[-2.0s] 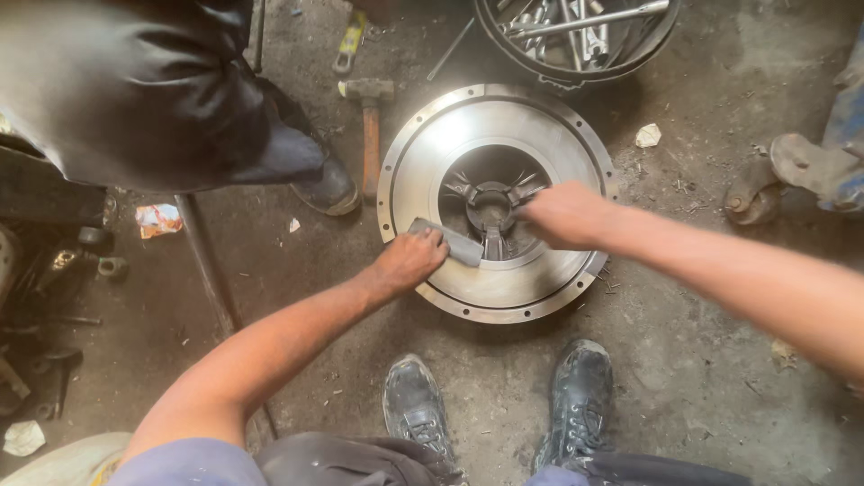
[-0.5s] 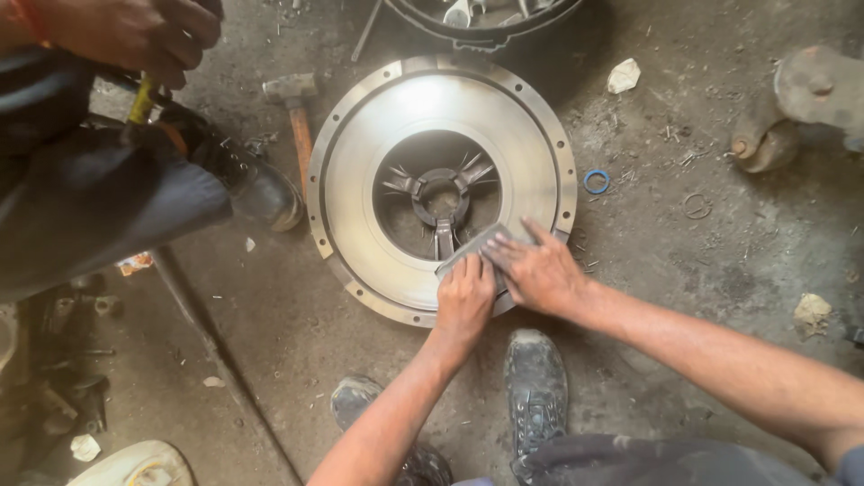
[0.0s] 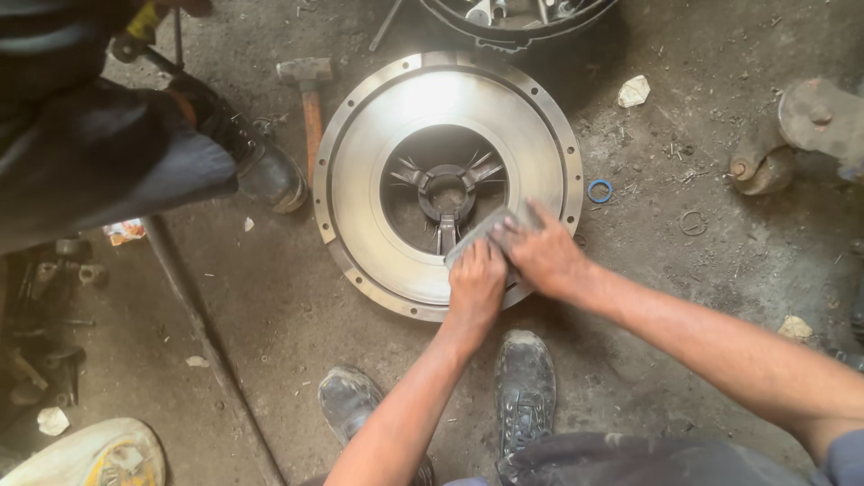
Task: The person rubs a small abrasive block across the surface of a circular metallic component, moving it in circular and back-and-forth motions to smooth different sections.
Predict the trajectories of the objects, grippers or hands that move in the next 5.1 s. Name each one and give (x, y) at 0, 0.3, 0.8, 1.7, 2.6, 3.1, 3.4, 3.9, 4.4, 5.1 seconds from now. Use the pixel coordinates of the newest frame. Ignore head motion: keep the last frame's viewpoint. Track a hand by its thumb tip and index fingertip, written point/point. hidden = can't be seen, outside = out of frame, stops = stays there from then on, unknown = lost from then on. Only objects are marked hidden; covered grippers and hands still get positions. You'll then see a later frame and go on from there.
small gray abrasive block: (489, 235) (487, 270) (485, 258) (479, 262) (444, 276) (457, 276) (457, 255) (472, 273) (480, 270) (499, 220)
left hand: (486, 262)/(486, 247) (490, 292)/(490, 273) (491, 279)/(491, 264) (482, 286)/(482, 264) (441, 296)/(441, 280) (457, 299)/(459, 283) (458, 278)/(459, 262) (475, 297)/(474, 276) (483, 294)/(485, 276) (509, 243)/(509, 234)
right hand: (514, 264)/(495, 234) (512, 284)/(496, 261) (517, 267)/(502, 249) (515, 274)/(498, 256) (482, 290)/(459, 269) (492, 286)/(473, 270) (491, 263)/(472, 247) (502, 280)/(484, 263) (511, 281)/(497, 265) (525, 223)/(514, 210)

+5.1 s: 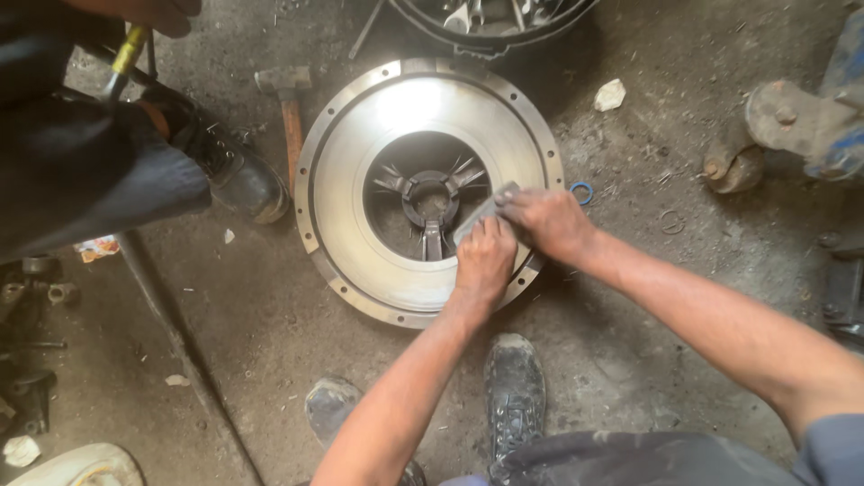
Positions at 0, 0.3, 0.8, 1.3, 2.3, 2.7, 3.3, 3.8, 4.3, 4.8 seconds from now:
small gray abrasive block: (486, 215) (489, 260) (496, 232) (514, 194) (510, 124) (503, 205) (481, 136) (496, 227) (500, 219) (487, 235)
left hand: (496, 238)/(495, 230) (496, 282)/(494, 264) (492, 262)/(495, 251) (507, 221)/(507, 213) (530, 141)/(533, 133) (536, 229)/(539, 217) (516, 130)/(516, 126) (518, 262)/(518, 259) (522, 248)/(534, 245) (508, 272)/(513, 271)
right hand: (512, 218)/(501, 205) (518, 253)/(500, 243) (527, 252)/(515, 234) (533, 216)/(528, 205) (572, 206)/(563, 173) (570, 203)/(562, 170) (570, 210)/(563, 174) stops

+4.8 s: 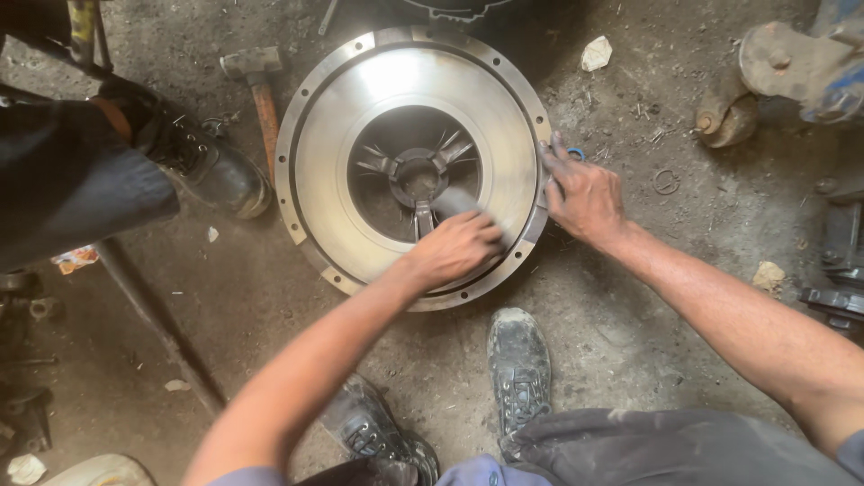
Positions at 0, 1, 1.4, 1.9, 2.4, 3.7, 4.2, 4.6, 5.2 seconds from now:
small gray abrasive block: (467, 215) (435, 245) (315, 209) (353, 240) (364, 239) (314, 128) (312, 119) (318, 161) (368, 65)
left hand: (491, 251)/(497, 250) (462, 271)/(473, 263) (342, 242)/(344, 241) (356, 255)/(363, 247) (360, 261)/(364, 238) (323, 165)/(322, 150) (324, 153)/(320, 140) (331, 196)/(325, 184) (360, 101)/(364, 77)
right hand: (556, 180)/(543, 143) (553, 175)/(544, 137) (550, 163)/(539, 129) (534, 160)/(544, 114) (400, 276)/(363, 234) (336, 151)/(314, 135) (326, 138)/(308, 127) (345, 175)/(317, 170) (392, 82)/(380, 64)

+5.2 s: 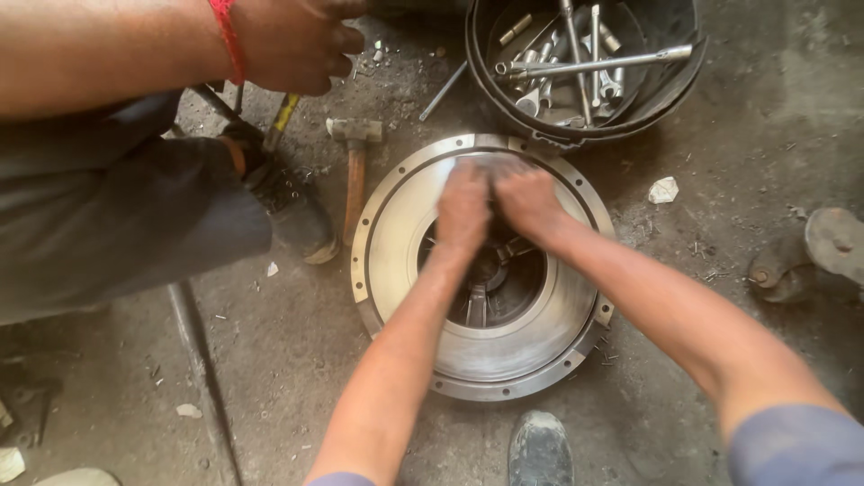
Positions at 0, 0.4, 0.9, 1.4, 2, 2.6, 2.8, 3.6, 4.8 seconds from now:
small gray abrasive block: (489, 166) (495, 167) (456, 318) (449, 306) (493, 342) (514, 348) (521, 331) (566, 267) (577, 269)
left hand: (472, 193)/(482, 175) (485, 179)/(489, 174) (443, 346)/(444, 327) (438, 333)/(441, 315) (478, 376)/(481, 353) (498, 377)/(505, 349) (500, 365)/(508, 338) (549, 301)/(551, 277) (567, 292)/(565, 286)
right hand: (505, 184)/(498, 167) (508, 203)/(505, 186) (474, 343)/(457, 315) (476, 329)/(458, 301) (512, 371)/(492, 338) (536, 376)/(523, 342) (539, 373)/(529, 335) (572, 304)/(569, 274) (580, 303)/(585, 271)

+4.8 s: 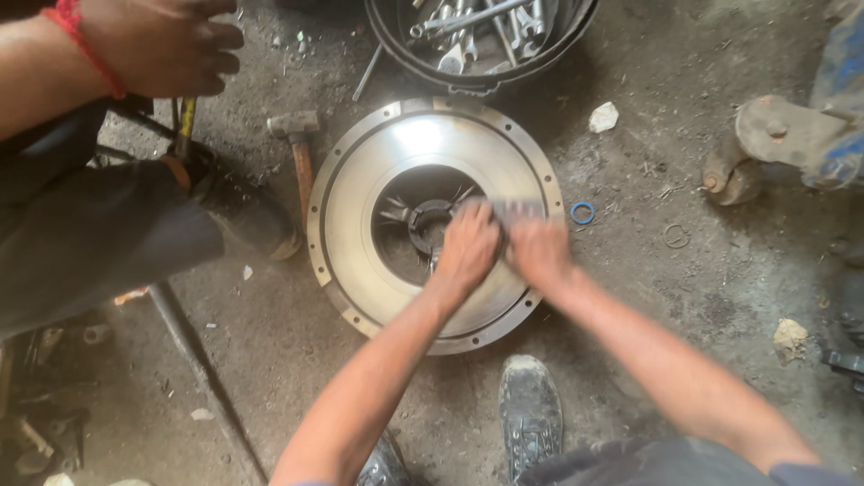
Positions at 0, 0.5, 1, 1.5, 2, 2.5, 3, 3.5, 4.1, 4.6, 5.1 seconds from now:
small gray abrasive block: (499, 211) (498, 198) (475, 239) (471, 280) (471, 288) (457, 298) (439, 292) (419, 276) (424, 281) (407, 276) (401, 276)
left hand: (491, 235)/(490, 230) (488, 226)/(485, 225) (469, 273)/(470, 269) (458, 289)/(460, 282) (439, 274)/(441, 266) (447, 285)/(452, 277) (367, 269)/(354, 245) (367, 267)/(348, 246) (357, 262)/(349, 244) (348, 265)/(332, 239) (350, 266)/(327, 239)
right hand: (512, 243)/(510, 211) (508, 220)/(505, 216) (497, 276)/(486, 251) (483, 287)/(476, 264) (493, 282)/(490, 250) (483, 303)/(467, 283) (441, 291)/(450, 278) (425, 280)/(429, 264) (424, 285)/(429, 270) (403, 277)/(404, 260) (398, 275)/(401, 260)

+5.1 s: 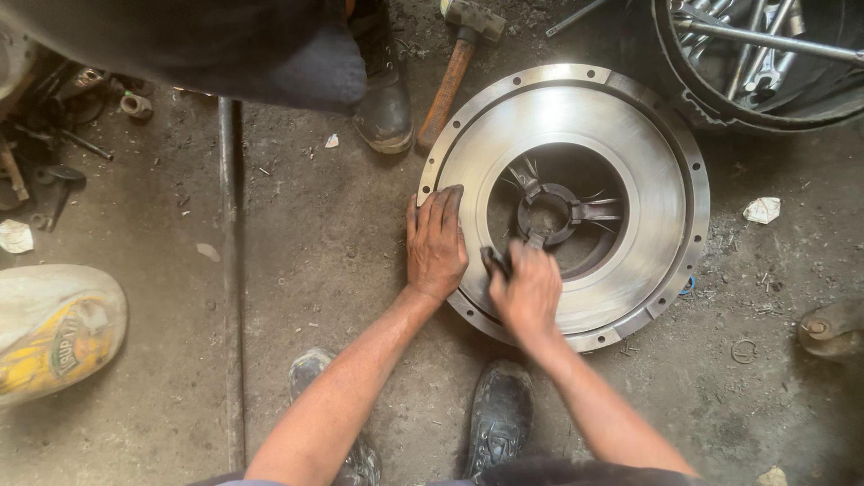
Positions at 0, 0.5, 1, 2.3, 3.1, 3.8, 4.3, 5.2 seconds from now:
small gray abrasive block: (498, 263) (490, 257) (506, 240) (497, 258) (493, 260) (509, 200) (500, 213) (483, 239)
left hand: (455, 224)/(454, 187) (456, 225)/(456, 186) (454, 224)/(456, 186) (457, 223)/(459, 187) (455, 224)/(456, 186) (472, 232)/(469, 194) (465, 196)/(455, 177) (467, 232)/(459, 187)
right hand: (495, 260)/(508, 248) (500, 262)/(503, 249) (494, 245)/(514, 234) (494, 256)/(506, 243) (494, 261)/(505, 254) (504, 216)/(519, 199) unknown

